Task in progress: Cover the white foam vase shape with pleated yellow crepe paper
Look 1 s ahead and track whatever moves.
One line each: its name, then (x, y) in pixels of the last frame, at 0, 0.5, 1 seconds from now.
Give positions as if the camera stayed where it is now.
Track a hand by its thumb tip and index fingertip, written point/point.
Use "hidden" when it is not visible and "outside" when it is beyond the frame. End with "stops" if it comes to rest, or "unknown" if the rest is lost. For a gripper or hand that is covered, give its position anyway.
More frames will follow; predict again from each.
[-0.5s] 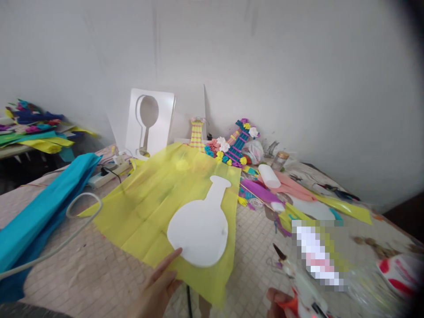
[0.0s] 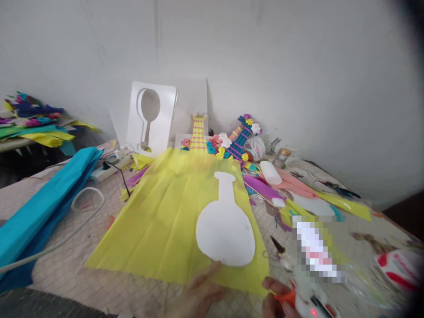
white hot glue gun: hidden (263, 276) (247, 266)
left hand: (216, 283)/(218, 264) outside outside/(233, 317)

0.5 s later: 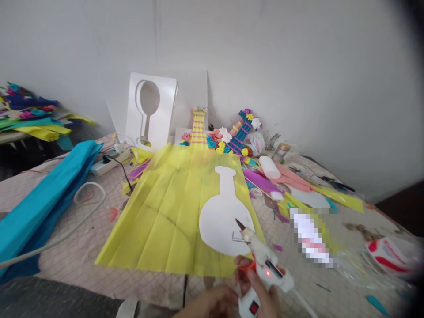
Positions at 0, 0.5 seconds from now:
white hot glue gun: (264, 262) (248, 254)
left hand: outside/(241, 310) (235, 307)/(235, 298)
right hand: (247, 270)/(244, 270) (236, 268)/(230, 255)

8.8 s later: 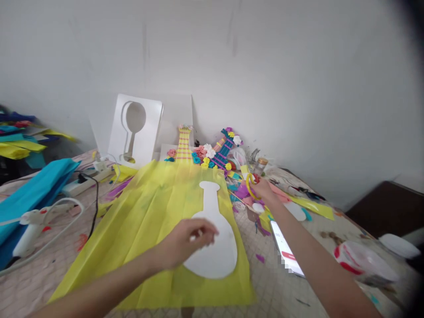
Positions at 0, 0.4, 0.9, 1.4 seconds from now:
red and yellow scissors: (251, 179) (247, 197) (268, 210) (271, 209)
left hand: (212, 233)/(215, 238) (239, 184)/(235, 189) (230, 185)/(228, 187) unknown
right hand: (248, 178)/(248, 180) (239, 206)/(244, 200) (262, 211)/(255, 213) (267, 209)/(259, 212)

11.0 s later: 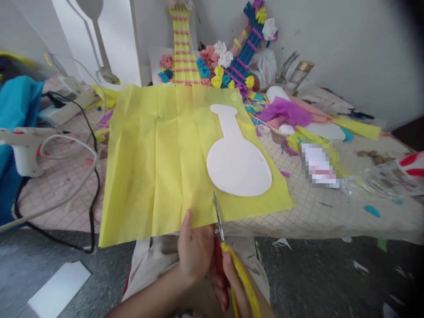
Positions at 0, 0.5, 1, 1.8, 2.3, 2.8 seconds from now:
right hand: (222, 253)/(218, 282) (224, 254)/(212, 272) (224, 254)/(213, 277) (220, 250)/(208, 277) (223, 237)/(205, 268) unknown

